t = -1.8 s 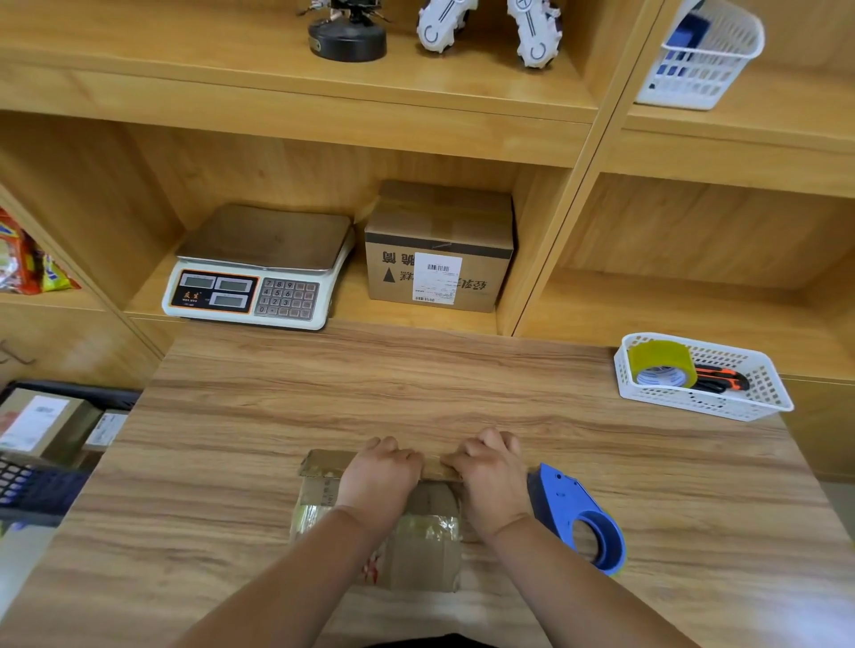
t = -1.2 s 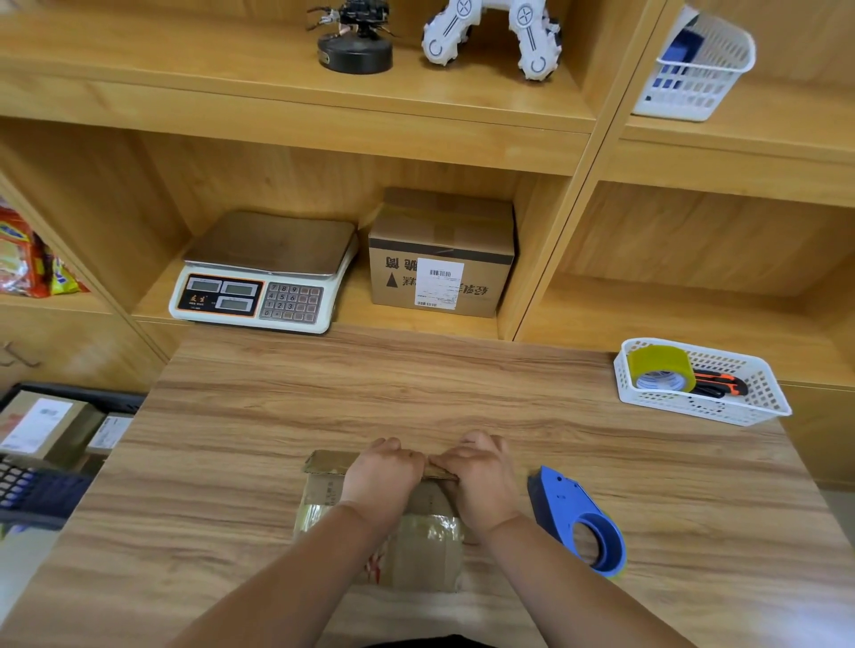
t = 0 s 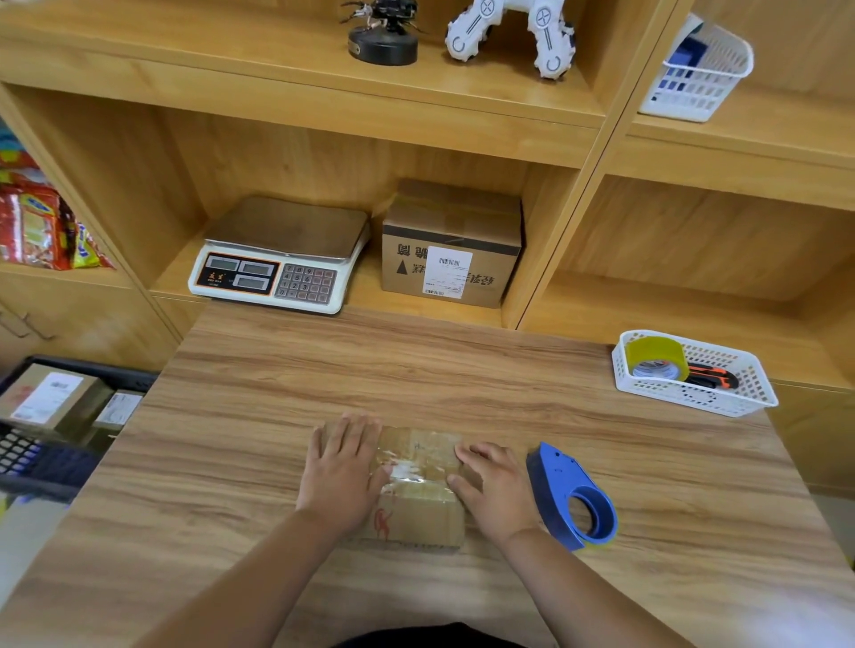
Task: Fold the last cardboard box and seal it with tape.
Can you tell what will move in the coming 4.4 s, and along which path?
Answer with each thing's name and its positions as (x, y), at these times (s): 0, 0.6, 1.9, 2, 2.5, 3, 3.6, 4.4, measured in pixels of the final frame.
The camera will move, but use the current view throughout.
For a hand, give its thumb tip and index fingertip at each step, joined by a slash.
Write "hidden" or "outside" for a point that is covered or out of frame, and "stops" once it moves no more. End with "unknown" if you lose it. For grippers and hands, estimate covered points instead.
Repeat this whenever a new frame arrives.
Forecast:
small taped cardboard box: (390, 486) (400, 487) (394, 497) (395, 499) (398, 508) stops
blue tape dispenser: (572, 497) (572, 497) (536, 468) (526, 457) (475, 454) (447, 457) (437, 458) (402, 459)
left hand: (390, 460)/(375, 414) (423, 459)/(421, 416) (400, 450)/(392, 404) (390, 448)/(381, 401) (426, 446)/(418, 402) (373, 429)/(375, 383) (363, 423)/(363, 429) (333, 454)/(332, 458)
right hand: (448, 474)/(454, 444) (448, 469)/(442, 425) (565, 492)/(569, 464) (554, 479)/(554, 450) (506, 478)/(491, 441) (485, 481)/(467, 446) (473, 470)/(447, 444) (409, 511)/(393, 444)

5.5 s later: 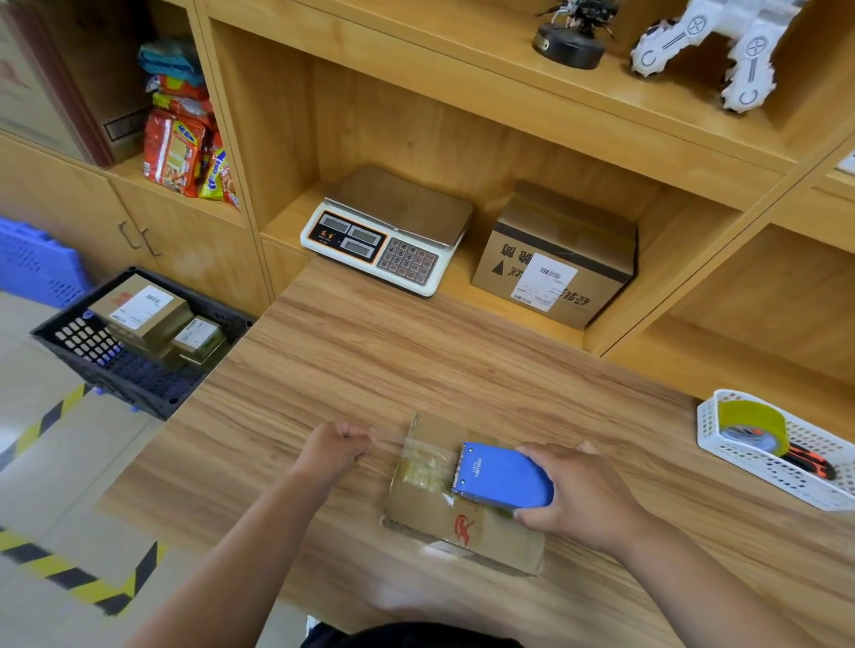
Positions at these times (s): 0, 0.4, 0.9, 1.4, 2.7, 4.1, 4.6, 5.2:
small taped cardboard box: (466, 500) (466, 500) (466, 500) (469, 500) (471, 496) (449, 474) (466, 470) (444, 479)
blue tape dispenser: (504, 477) (499, 477) (493, 476) (492, 477) (639, 522) (579, 494) (569, 466) (483, 436)
left hand: (370, 442)/(354, 451) (374, 450)/(365, 459) (393, 457)/(390, 473) (398, 445)/(411, 438) (447, 519)/(454, 410) (415, 497)/(411, 395) (425, 500)/(407, 410) (441, 493)/(455, 365)
right hand: (511, 512)/(504, 453) (504, 510)/(501, 450) (499, 508)/(497, 448) (496, 507)/(494, 449) (648, 564)/(626, 494) (583, 539)/(580, 487) (571, 510)/(559, 423) (487, 476)/(485, 378)

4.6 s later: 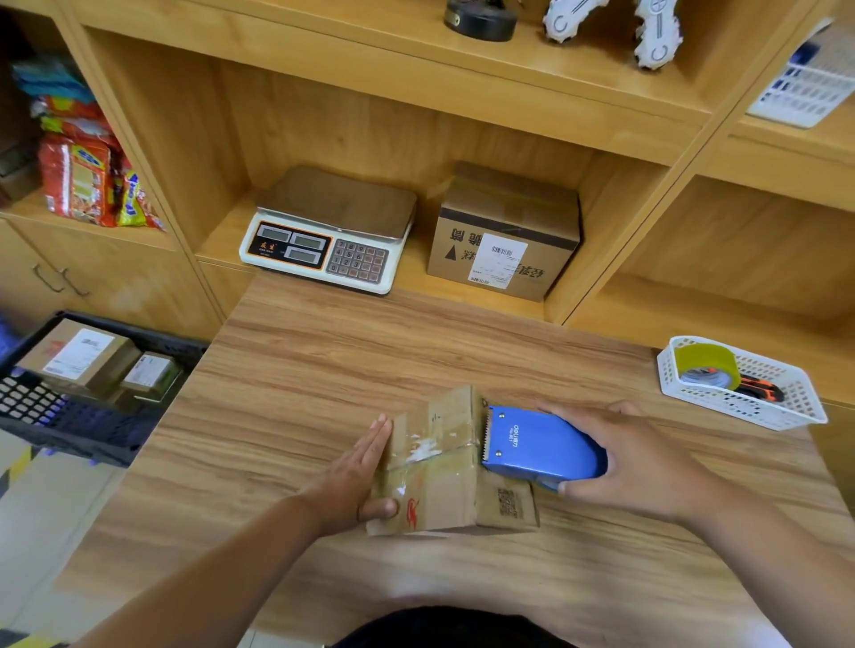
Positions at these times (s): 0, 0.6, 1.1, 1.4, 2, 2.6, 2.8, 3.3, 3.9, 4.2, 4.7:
small taped cardboard box: (448, 464) (423, 481) (433, 481) (441, 475) (456, 475) (450, 475) (415, 471) (349, 487) (385, 503) (390, 502) (404, 493)
blue tape dispenser: (542, 446) (454, 434) (470, 434) (530, 435) (615, 445) (557, 460) (526, 456) (402, 456) (395, 468) (400, 461) (521, 479)
left hand: (409, 505)/(378, 416) (423, 498)/(417, 365) (424, 484)/(422, 377) (422, 481)/(427, 383) (432, 484)/(437, 384) (428, 483)/(430, 384) (382, 481)/(389, 380) (340, 487)/(308, 384) (363, 515)/(372, 407) stops
right hand: (551, 489)/(526, 405) (463, 475)/(447, 375) (482, 471)/(446, 390) (545, 473)/(508, 404) (633, 483)/(598, 411) (563, 487)/(543, 427) (529, 487)/(516, 427) (413, 487)/(389, 417) (403, 493)/(382, 428) (409, 490)/(389, 424) (528, 511)/(505, 453)

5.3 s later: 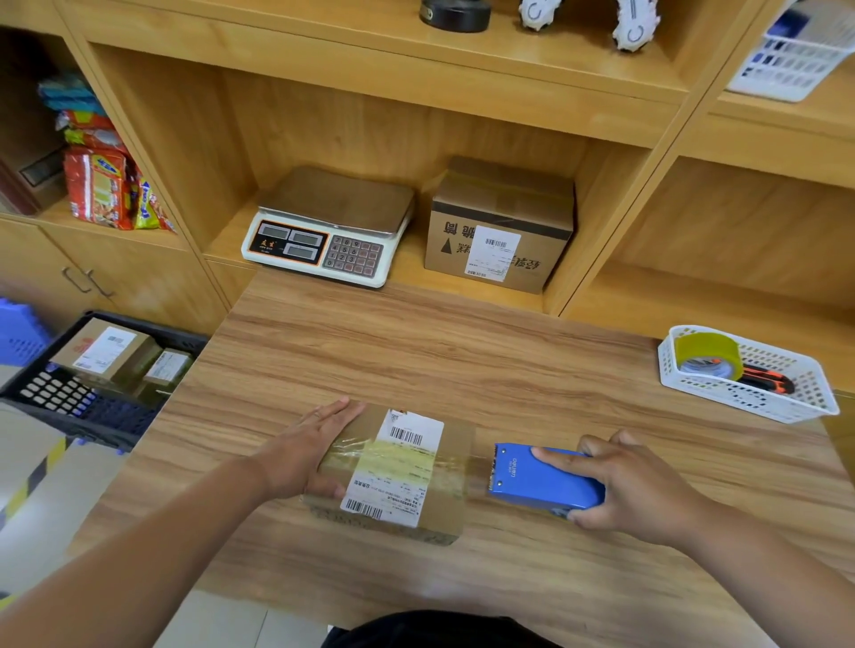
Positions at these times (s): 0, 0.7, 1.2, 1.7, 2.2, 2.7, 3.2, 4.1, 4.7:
small taped cardboard box: (393, 472) (387, 466) (355, 442) (412, 456) (384, 464) (392, 451) (405, 451) (419, 448) (407, 446)
blue tape dispenser: (546, 478) (512, 478) (425, 423) (446, 422) (405, 415) (484, 419) (571, 445) (599, 455) (592, 464)
left hand: (349, 493)/(353, 390) (346, 492)/(343, 388) (292, 485)/(283, 387) (366, 469)/(355, 371) (384, 482)/(365, 351) (389, 472)/(386, 359) (396, 475)/(397, 363) (505, 413)/(495, 404) (489, 416)/(486, 420)
right hand: (554, 506)/(534, 441) (514, 503)/(506, 438) (441, 457)/(427, 387) (466, 460)/(438, 398) (428, 453)/(396, 384) (500, 460)/(468, 385) (589, 484)/(560, 408) (602, 486)/(577, 420) (596, 489)/(568, 436)

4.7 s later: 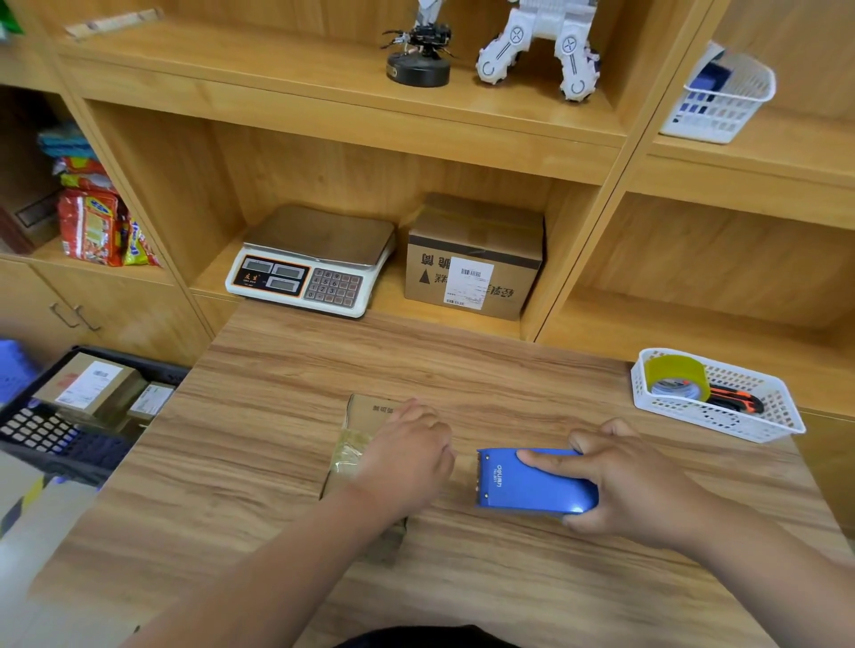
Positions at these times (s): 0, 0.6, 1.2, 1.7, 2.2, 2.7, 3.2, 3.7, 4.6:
small taped cardboard box: (370, 470) (390, 472) (379, 469) (370, 471) (369, 473) (379, 477) (376, 475) (377, 473) (370, 474)
blue tape dispenser: (537, 481) (499, 490) (522, 488) (577, 484) (578, 495) stops
left hand: (450, 439)/(449, 444) (461, 454)/(459, 448) (452, 448)/(451, 447) (444, 440)/(449, 455) (446, 443)/(448, 449) (406, 437)/(407, 386) (396, 428)/(401, 384) (395, 423)/(403, 380) (404, 428)/(412, 389)
right hand: (549, 508)/(518, 455) (505, 507)/(483, 449) (526, 514)/(518, 460) (576, 527)/(556, 476) (457, 461)/(458, 480) (438, 461)/(439, 485) (423, 476)/(434, 465) (398, 462)/(417, 394) (392, 467)/(407, 394)

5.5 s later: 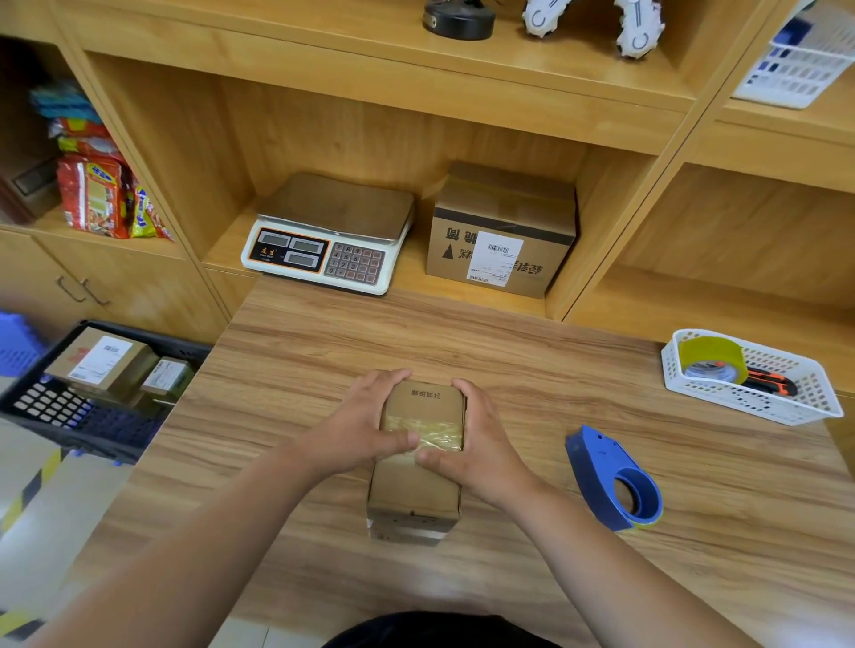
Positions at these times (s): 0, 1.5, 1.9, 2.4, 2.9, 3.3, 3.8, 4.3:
small taped cardboard box: (417, 460) (413, 461) (375, 453) (371, 471) stops
left hand: (421, 436)/(412, 365) (388, 396)/(403, 371) (324, 393)/(344, 373) (297, 438)/(300, 419) (312, 450)/(305, 419) stops
right hand: (410, 448)/(447, 378) (400, 441)/(456, 367) (391, 507)/(433, 412) (340, 515)/(368, 436) (311, 518)/(316, 455) (386, 486)/(403, 467) (397, 482)/(452, 447) (344, 487)/(362, 434)

